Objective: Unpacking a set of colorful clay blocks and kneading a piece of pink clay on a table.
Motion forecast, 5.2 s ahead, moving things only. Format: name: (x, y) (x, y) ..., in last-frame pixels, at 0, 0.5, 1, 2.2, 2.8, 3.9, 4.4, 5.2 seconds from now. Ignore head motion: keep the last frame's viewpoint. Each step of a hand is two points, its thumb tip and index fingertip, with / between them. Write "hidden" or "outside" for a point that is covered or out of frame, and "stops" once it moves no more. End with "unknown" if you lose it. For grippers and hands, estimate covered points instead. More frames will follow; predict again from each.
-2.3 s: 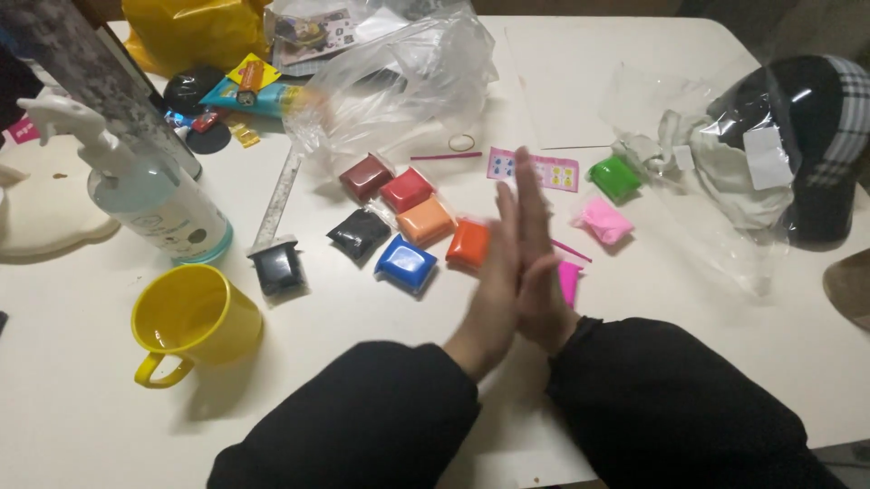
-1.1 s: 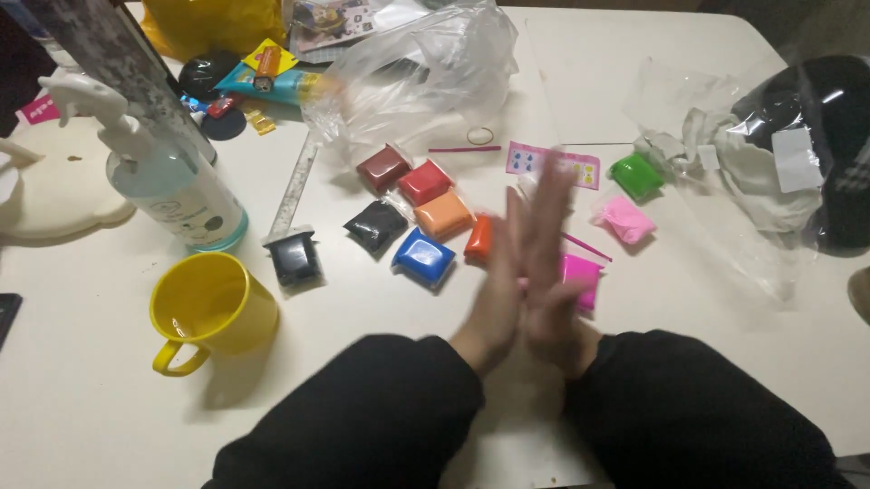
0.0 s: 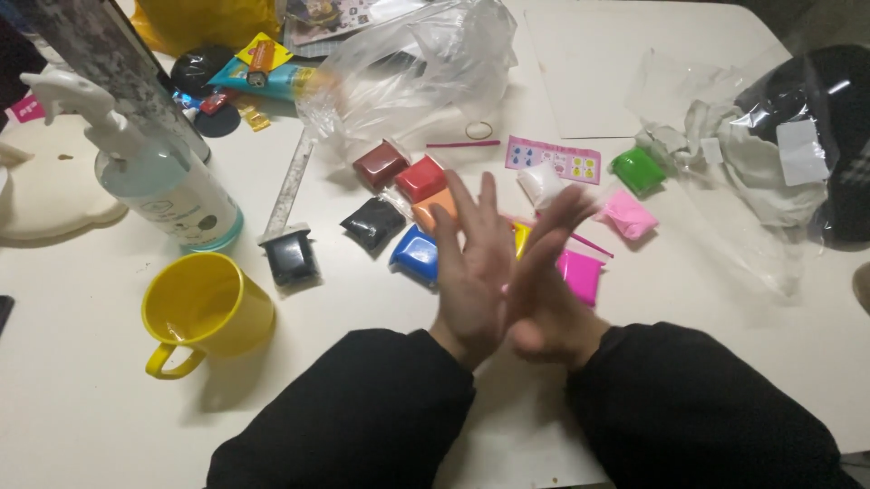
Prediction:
small pink clay ball: hidden (498, 286) (481, 268) (517, 241) (519, 241) stops
left hand: (436, 209)/(467, 164) (460, 212)/(538, 198) (445, 196)/(522, 185) (509, 239)/(528, 241) stops
right hand: (540, 326)/(562, 202) (592, 230)/(545, 168) (485, 280)/(477, 261) (511, 243)/(510, 223) (511, 244)/(515, 210) (517, 241)/(517, 224) (518, 244)/(517, 234) (512, 247)/(513, 230)

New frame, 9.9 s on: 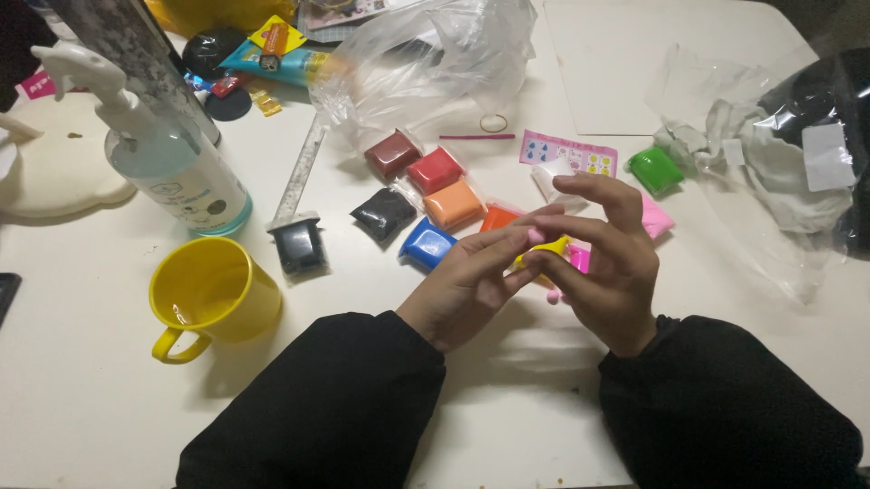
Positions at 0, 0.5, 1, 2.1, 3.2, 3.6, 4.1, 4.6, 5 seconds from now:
magenta clay packet: (579, 258) (579, 258) (579, 258) (579, 258) (579, 258) (607, 262) (526, 213) (535, 213) (525, 236)
left hand: (525, 237)/(551, 237) (528, 237)/(552, 252) (533, 243)/(548, 264) (530, 238)/(551, 247) (512, 289)/(511, 277) (515, 299)/(507, 279) (538, 255)/(523, 252) (511, 248)/(506, 265) (509, 254)/(507, 272)
right hand: (534, 245)/(543, 218) (529, 247)/(541, 234) (536, 255)/(539, 235) (531, 242)/(537, 229) (604, 249)/(598, 250) (620, 248)/(611, 240) (542, 235)/(549, 221) (521, 257)/(522, 254) (521, 249)/(526, 251)

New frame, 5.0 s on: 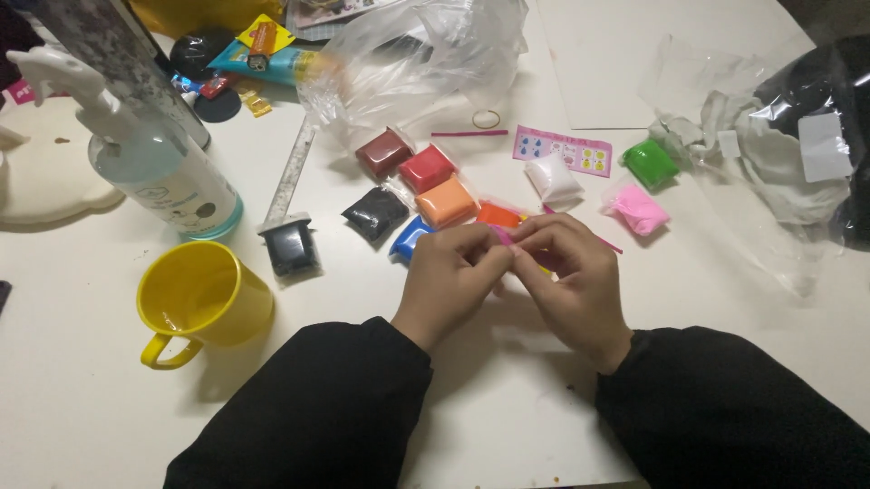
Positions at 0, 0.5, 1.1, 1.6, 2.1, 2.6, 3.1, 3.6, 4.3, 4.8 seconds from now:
magenta clay packet: (502, 236) (522, 235) (487, 235) (510, 238) (483, 235) (483, 230) (491, 226) (493, 217) stops
pink plastic sculpting tool: (598, 239) (598, 239) (598, 239) (582, 223) (571, 205) (545, 227) (532, 227) stops
left hand: (501, 251)/(499, 269) (515, 253)/(494, 246) (523, 251)/(497, 200) (536, 264)/(498, 185) (524, 256)/(481, 178) (518, 239)/(484, 179) (513, 229)/(495, 182) (506, 230)/(487, 188) (518, 237)/(489, 201) (511, 236)/(473, 193)
right hand: (513, 246)/(517, 248) (532, 230)/(536, 227) (590, 210)/(593, 205) (603, 227)/(607, 239) (604, 212)/(585, 207) (568, 227)/(560, 238) (549, 230)/(536, 243) (541, 238)/(529, 246) (541, 245)/(530, 245) (544, 239)/(537, 242)

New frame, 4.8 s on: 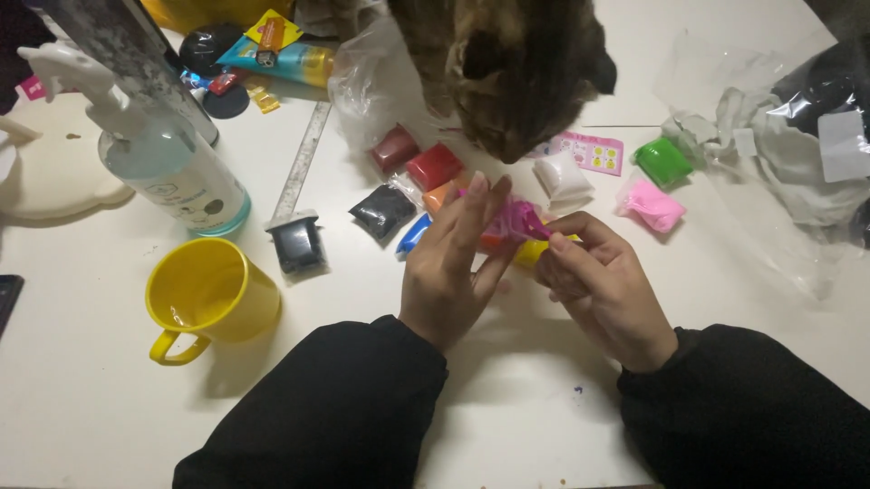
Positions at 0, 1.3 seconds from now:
magenta clay packet: (513, 221) (523, 238)
pink plastic sculpting tool: (544, 231) (562, 226)
left hand: (520, 236)/(483, 192) (529, 250)/(528, 206)
right hand: (554, 239)/(547, 241) (573, 237)/(566, 234)

